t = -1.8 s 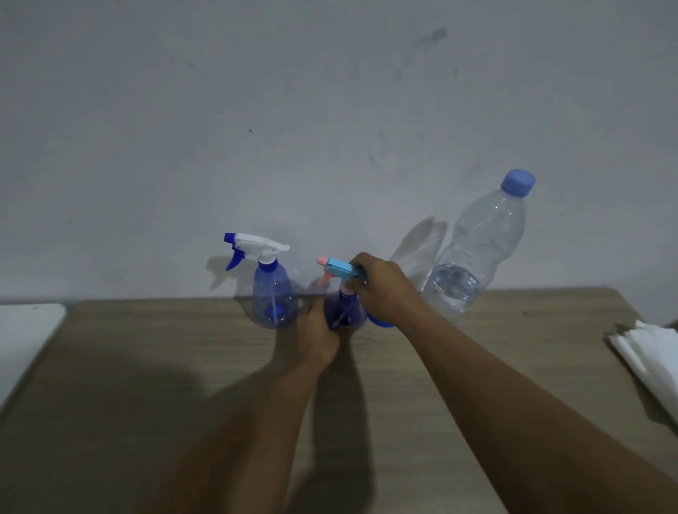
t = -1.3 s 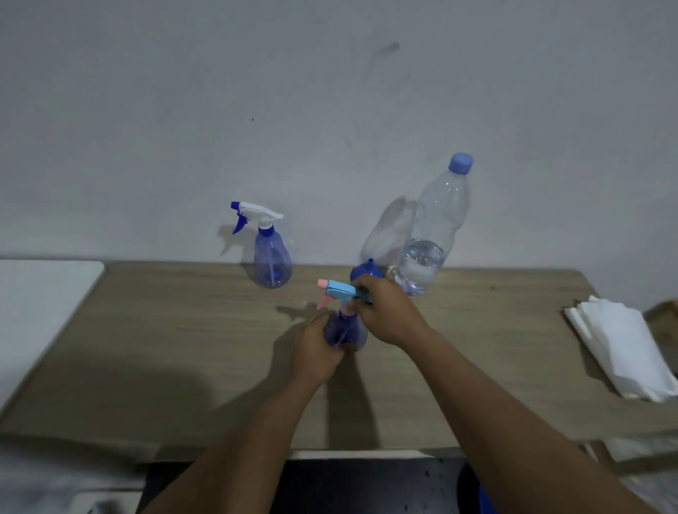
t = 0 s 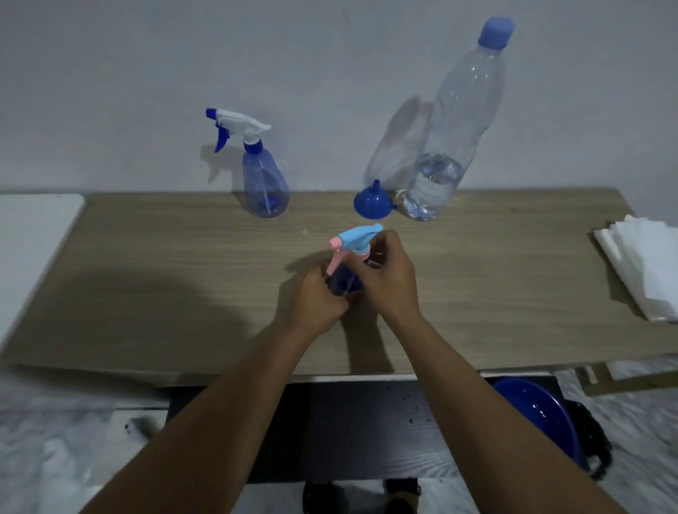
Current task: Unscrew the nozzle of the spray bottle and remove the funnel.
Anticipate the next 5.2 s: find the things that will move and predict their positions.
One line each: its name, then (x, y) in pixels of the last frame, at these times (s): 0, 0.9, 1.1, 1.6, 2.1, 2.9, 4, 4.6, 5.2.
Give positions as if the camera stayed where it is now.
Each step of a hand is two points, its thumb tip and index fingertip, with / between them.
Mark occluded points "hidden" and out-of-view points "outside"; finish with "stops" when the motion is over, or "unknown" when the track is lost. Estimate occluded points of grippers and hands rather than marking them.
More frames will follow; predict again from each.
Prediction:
light blue and pink spray nozzle: (356, 238) (365, 245) (364, 243) (366, 243) (370, 241) (421, 137) (419, 267) (435, 277) (435, 277)
left hand: (362, 294)/(347, 274) (361, 297)/(348, 266) (358, 297)/(350, 270) (362, 298)/(354, 266) (363, 296)/(352, 265) (380, 304)/(358, 271) (365, 296)/(353, 262) (367, 296)/(349, 252) (362, 297)/(351, 260)
right hand: (345, 256)/(364, 247) (356, 258)/(361, 240) (361, 257)/(360, 241) (351, 257)/(366, 238) (369, 269)/(382, 221) (395, 152)/(436, 95) (414, 265)/(432, 244) (359, 212)/(380, 197) (364, 206)/(391, 166)

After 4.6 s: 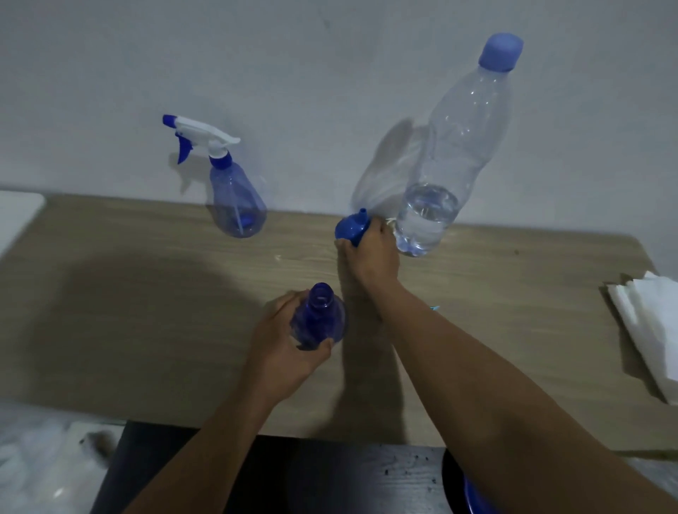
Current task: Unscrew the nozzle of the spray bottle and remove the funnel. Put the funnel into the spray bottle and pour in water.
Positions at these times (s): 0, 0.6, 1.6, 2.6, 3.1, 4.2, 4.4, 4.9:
blue funnel: (353, 228) (359, 229) (319, 280) (313, 279) stops
clear plastic water bottle: (456, 154) (456, 154) (456, 154) (456, 154) (456, 162) (585, 302) (587, 299) (575, 293)
light blue bottle cap: (500, 52) (500, 52) (500, 52) (500, 52) (500, 52) outside outside outside
left hand: (332, 345)/(315, 293) (326, 346)/(316, 304) (322, 348)/(318, 314) (454, 293)/(428, 269) (461, 187)/(426, 152) (603, 332)/(542, 247) (588, 317)/(554, 258) (587, 312)/(539, 256)
right hand: (340, 241)/(367, 226) (334, 243)/(372, 198) (287, 317)/(345, 247) (468, 168)/(520, 105) (476, 112)/(514, 26) (673, 255)/outside outside outside

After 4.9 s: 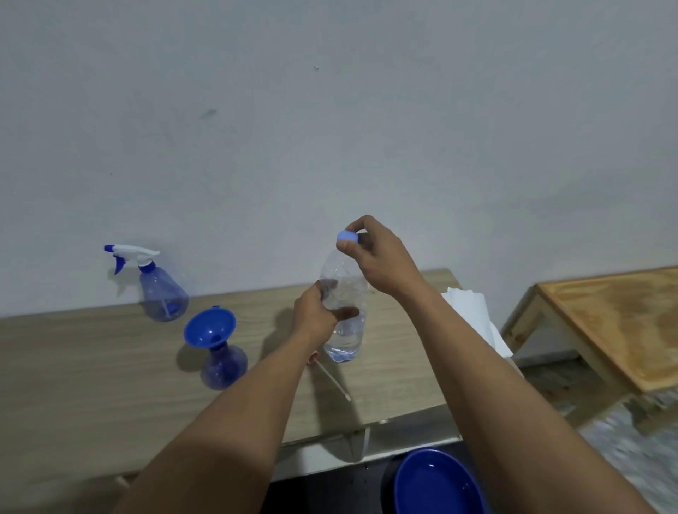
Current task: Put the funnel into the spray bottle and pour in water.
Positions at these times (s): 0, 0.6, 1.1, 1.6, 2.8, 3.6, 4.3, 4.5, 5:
clear plastic water bottle: (344, 299) (344, 298) (343, 297) (344, 295) (343, 290) (345, 290) (339, 289) (328, 276) (305, 315)
light blue bottle cap: (347, 238) (348, 236) (347, 237) (348, 235) (384, 340) (371, 370) stops
left hand: (359, 309)/(338, 285) (356, 307)/(339, 284) (354, 306)/(340, 287) (352, 302)/(341, 284) (356, 308)/(335, 282) (355, 311)/(330, 285) (246, 332)/(182, 319) (238, 331)/(199, 320) (226, 340)/(202, 330)
right hand: (341, 239)/(348, 236) (341, 237)/(349, 233) (341, 243)/(345, 236) (345, 236)/(344, 231) (378, 342)/(385, 332) (354, 300)/(373, 259) (322, 279)/(352, 234) (308, 266)/(319, 209) (267, 309)/(239, 253)

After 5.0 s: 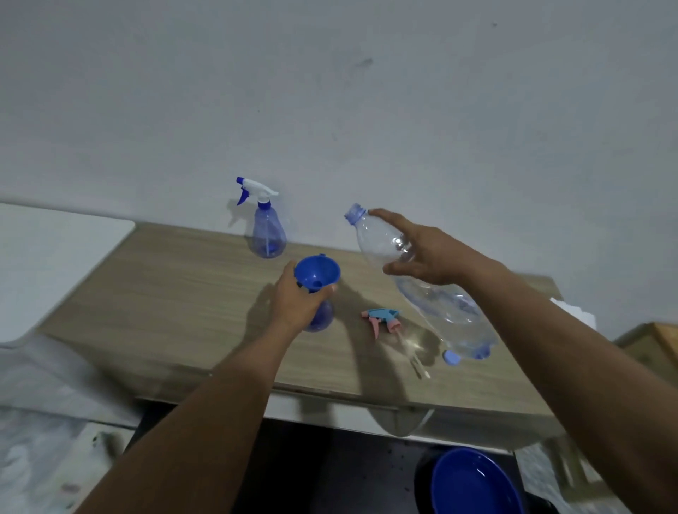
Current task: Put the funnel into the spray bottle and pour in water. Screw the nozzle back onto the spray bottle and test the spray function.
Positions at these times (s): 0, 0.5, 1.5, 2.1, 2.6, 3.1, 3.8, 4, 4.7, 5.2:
blue funnel: (317, 272) (317, 271) (316, 271) (318, 271) (320, 270) (321, 269) (310, 265) (309, 267) (329, 241) (324, 265)
clear plastic water bottle: (421, 283) (409, 302) (410, 295) (405, 284) (398, 228) (390, 237) (386, 230) stops
left hand: (335, 287)/(314, 272) (328, 287)/(317, 264) (330, 287)/(317, 265) (329, 287)/(319, 264) (333, 286)/(321, 265) (332, 287)/(321, 266) (318, 320)/(307, 290) (314, 317)/(310, 298) (315, 321)/(313, 305) (310, 323)/(305, 311)
right hand: (385, 268)/(373, 207) (379, 292)/(353, 243) (386, 294)/(351, 250) (384, 279)/(351, 234) (385, 222)/(402, 167) (383, 232)/(408, 184) (302, 272)/(323, 225) (294, 283)/(321, 245) (318, 256)/(335, 231) (313, 280)/(330, 258)

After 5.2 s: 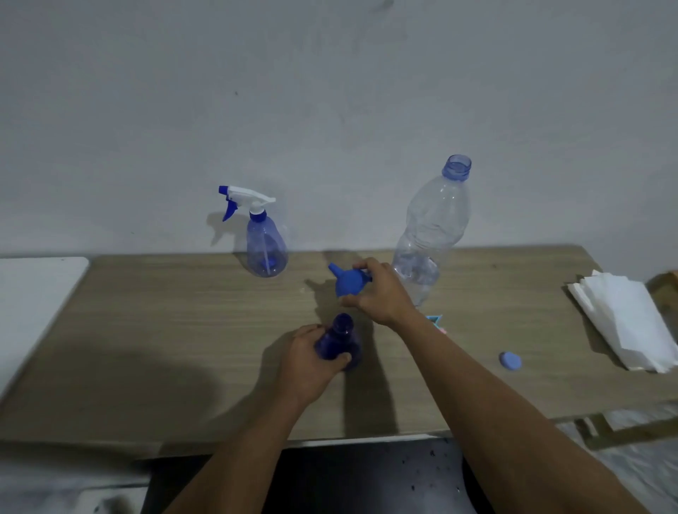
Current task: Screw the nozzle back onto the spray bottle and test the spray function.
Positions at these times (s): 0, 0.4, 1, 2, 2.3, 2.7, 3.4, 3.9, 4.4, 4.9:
round purple spray bottle body: (339, 343) (340, 345) (340, 345) (343, 356) (343, 355) (342, 357) (339, 363) (334, 363) (334, 359) (333, 357)
light blue and pink spray nozzle: (434, 321) (434, 321) (419, 325) (394, 267) (364, 262) (346, 318) stops
blue funnel: (350, 281) (343, 302) stops
left hand: (350, 360)/(339, 344) (348, 359)/(340, 335) (348, 363)/(337, 337) (354, 377)/(342, 358) (348, 374)/(342, 343) (352, 378)/(346, 355) (353, 374)/(346, 348) (354, 373)/(344, 343) (349, 371)/(342, 339) (348, 370)/(339, 335)
right hand: (341, 303)/(354, 271) (349, 319)/(349, 294) (418, 341)/(412, 324) (391, 283)/(408, 265) (360, 277)/(378, 260) (345, 334)/(355, 320) (328, 342)/(347, 325) (334, 341)/(345, 319) stops

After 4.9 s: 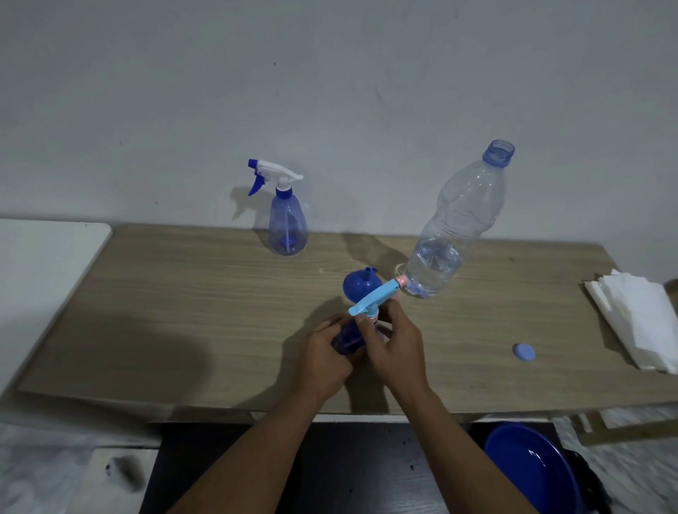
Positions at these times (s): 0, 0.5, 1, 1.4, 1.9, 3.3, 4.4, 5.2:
round purple spray bottle body: (351, 337) (355, 334) (367, 348) (405, 381) (421, 421) (435, 412) (292, 330) (207, 252)
light blue and pink spray nozzle: (376, 298) (376, 294) (392, 296) (363, 302) (349, 346) (356, 337) (256, 246) (202, 216)
left hand: (367, 350)/(359, 316) (372, 351)/(362, 318) (372, 360)/(366, 343) (317, 353)/(272, 336) (244, 396)/(205, 371) (230, 408)/(193, 385) (296, 342)/(258, 295) unknown
right hand: (359, 316)/(367, 304) (369, 314)/(362, 308) (366, 301)/(378, 282) (360, 323)/(360, 316) (332, 374)/(353, 359) (342, 361)/(363, 348) (263, 258)/(254, 250) (215, 219)/(209, 213)

